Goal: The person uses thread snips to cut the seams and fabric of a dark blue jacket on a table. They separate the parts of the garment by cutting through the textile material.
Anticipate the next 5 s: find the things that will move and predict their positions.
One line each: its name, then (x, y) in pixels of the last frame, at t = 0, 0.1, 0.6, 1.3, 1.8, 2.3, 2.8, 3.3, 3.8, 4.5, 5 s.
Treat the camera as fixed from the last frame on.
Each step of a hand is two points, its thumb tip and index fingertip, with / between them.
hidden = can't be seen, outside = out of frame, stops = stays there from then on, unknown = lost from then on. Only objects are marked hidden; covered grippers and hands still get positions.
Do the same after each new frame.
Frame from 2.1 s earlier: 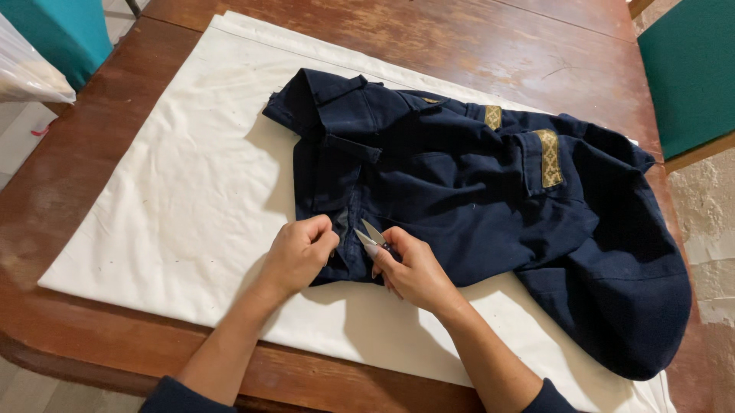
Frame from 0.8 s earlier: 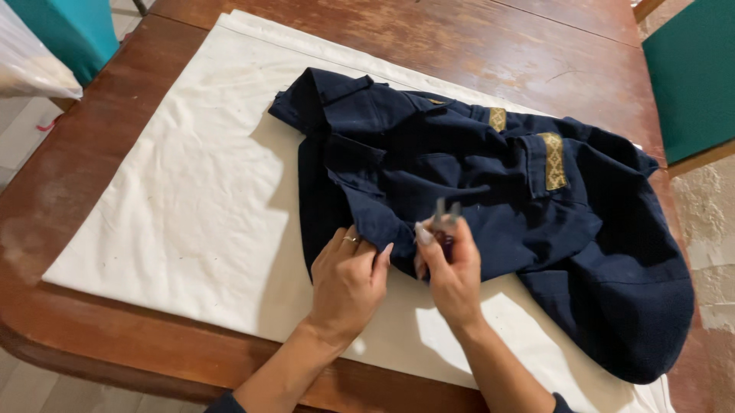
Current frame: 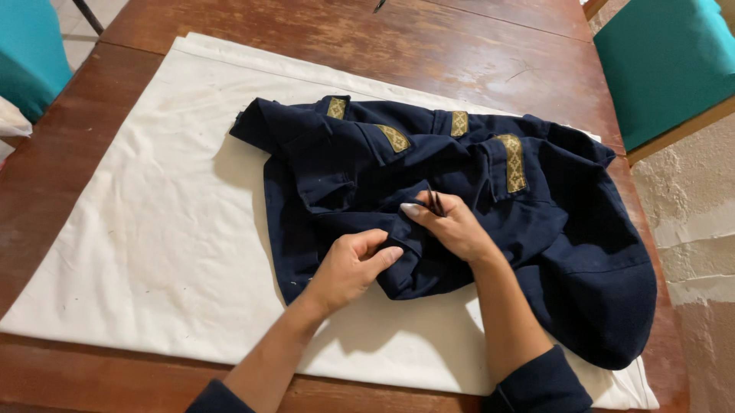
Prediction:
metal thread snips: (435, 203) (423, 205) (422, 227) (419, 263) (422, 261) (421, 261) (421, 261) (419, 253) stops
right hand: (406, 209)/(414, 219) (401, 212)/(400, 214) (390, 249)/(387, 227) (415, 278)/(424, 260) (413, 270)/(428, 267) (414, 270)/(428, 270) (414, 268)/(429, 268) (412, 258)/(423, 258) (408, 255)/(422, 260) stops

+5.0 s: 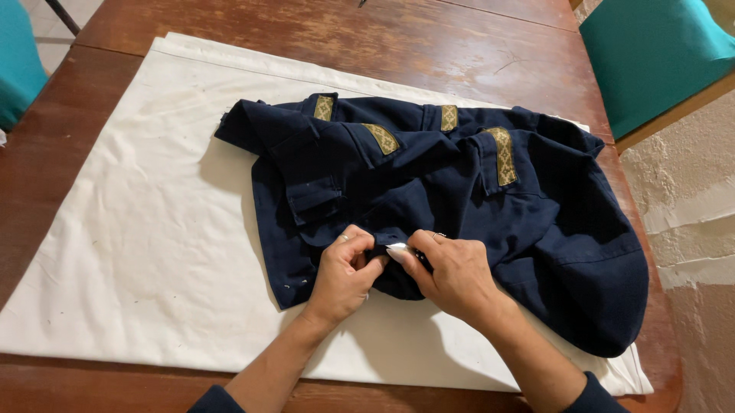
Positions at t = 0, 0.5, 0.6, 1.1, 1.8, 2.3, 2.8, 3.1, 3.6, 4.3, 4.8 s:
metal thread snips: (408, 250) (403, 250) (402, 249) (403, 248) (410, 257) (407, 250) (409, 258) (399, 248) (416, 240) (392, 260) (400, 266)
left hand: (386, 258)/(386, 256) (386, 260)/(387, 256) (386, 259)/(385, 256) (384, 258)/(382, 254) (381, 256)/(381, 254) (382, 253)/(378, 260) (384, 247)/(374, 247) (359, 231)/(367, 251) (377, 251)/(376, 239) (384, 265)/(382, 255) (386, 251)/(383, 247)
right hand: (397, 254)/(413, 254) (396, 257)/(410, 255) (396, 256)/(410, 257) (394, 252)/(408, 256) (390, 254)/(406, 263) (397, 253)/(411, 257) (395, 265)/(422, 264) (367, 277)/(405, 249) (392, 250)/(407, 238) (392, 259)/(394, 233) (383, 265)/(396, 231)

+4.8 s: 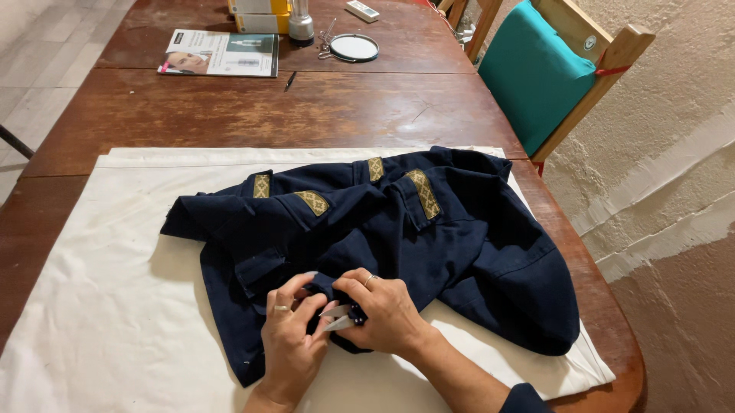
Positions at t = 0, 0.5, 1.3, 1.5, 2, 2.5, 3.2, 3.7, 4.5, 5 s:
dark blue jacket with gold trim: (381, 240) (381, 240) (382, 240) (382, 239) (382, 239) (382, 240) (382, 239) (382, 239) (386, 240) (367, 246)
metal thread snips: (346, 315) (350, 312) (347, 318) (347, 314) (347, 315) (340, 306) (342, 301) (346, 300) (331, 257) (379, 214)
left hand: (331, 305)/(327, 302) (339, 327)/(335, 296) (336, 301)/(325, 327) (337, 302)/(323, 326) (330, 300)/(320, 321) (329, 310)/(323, 319) (329, 303)/(321, 318) (335, 305)/(318, 320) (318, 312)/(315, 298) (305, 292)/(301, 306)
right hand: (331, 318)/(335, 284) (347, 310)/(338, 285) (342, 313)/(335, 290) (338, 310)/(335, 291) (341, 316)/(337, 284) (339, 296)/(335, 282) (332, 296)/(340, 280) (332, 293)/(343, 280) (324, 247)/(315, 239) (361, 191)/(368, 188)

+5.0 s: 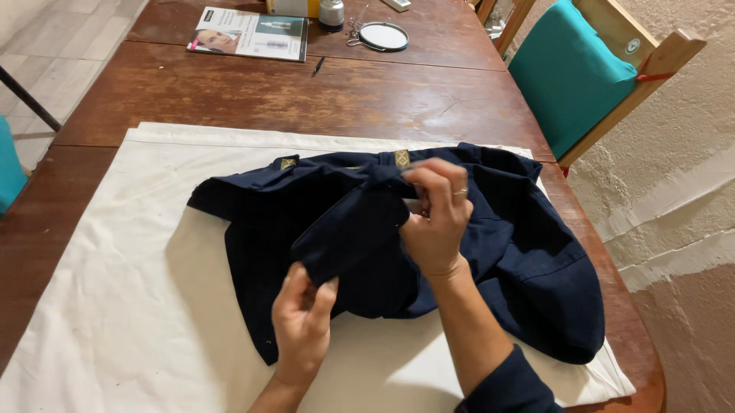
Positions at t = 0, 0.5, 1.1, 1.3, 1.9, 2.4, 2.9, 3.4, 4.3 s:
metal thread snips: (416, 205) (398, 254) (392, 298) (397, 265) (411, 236) (408, 280) (410, 258) (371, 321) (410, 287)
left hand: (333, 279)/(327, 292) (365, 268)/(345, 296) (371, 287)/(346, 304) (374, 288)/(349, 307) (370, 278)/(360, 303) (370, 280)/(367, 295) (369, 287)/(358, 300) (340, 277)/(350, 283) (334, 331)/(313, 340)
right hand: (397, 181)/(407, 178) (408, 269)/(397, 231) (390, 287)/(381, 271) (391, 263)/(394, 255) (404, 247)/(399, 248) (393, 278)/(389, 256) (393, 257)/(387, 245) (362, 328)/(382, 304) (401, 297)/(393, 292)

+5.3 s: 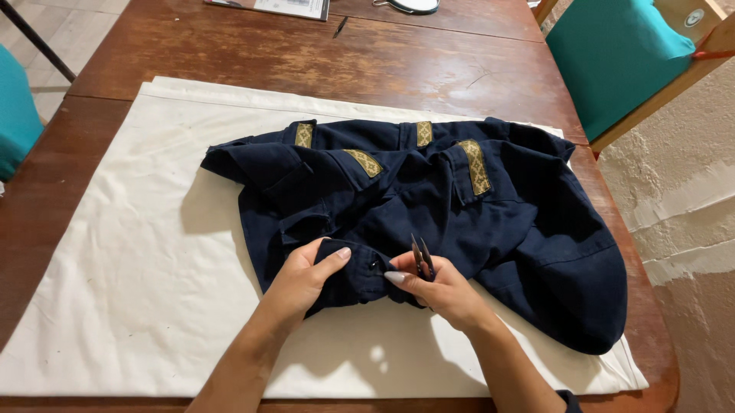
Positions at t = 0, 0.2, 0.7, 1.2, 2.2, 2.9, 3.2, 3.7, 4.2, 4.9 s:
metal thread snips: (421, 259) (420, 258) (423, 250) (394, 278) (393, 286) stops
left hand: (352, 250)/(352, 259) (353, 253)/(354, 262) (363, 267)/(357, 278) (364, 263)/(360, 276) (364, 261)/(361, 273) (365, 262)/(362, 275) (366, 263)/(353, 279) (365, 278)/(367, 279) (363, 272)/(354, 283) (365, 271)/(353, 281)
right hand: (396, 278)/(390, 271) (392, 278)/(393, 269) (420, 255)/(404, 271) (388, 283)/(395, 315) (390, 293)/(401, 319) (394, 295)/(403, 319) (386, 295)/(401, 325) (387, 289)/(404, 317) (387, 292)/(408, 314) (389, 291)/(404, 309)

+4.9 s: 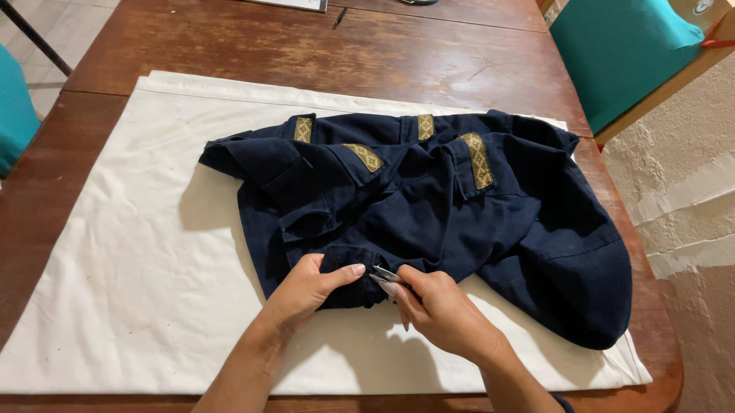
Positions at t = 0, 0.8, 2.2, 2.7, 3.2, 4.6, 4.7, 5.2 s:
left hand: (365, 267)/(354, 277) (369, 273)/(370, 268) (370, 274)/(366, 269) (357, 264)/(356, 270) (358, 261)/(358, 267) (359, 265)/(360, 271) (369, 264)/(368, 268) (376, 275)/(371, 272)
right hand: (390, 287)/(405, 305) (388, 283)/(402, 301) (391, 287)/(399, 293) (391, 287)/(398, 294) (391, 288)/(396, 294) (386, 286)/(397, 305) (388, 281)/(395, 301) (384, 284)/(390, 297)

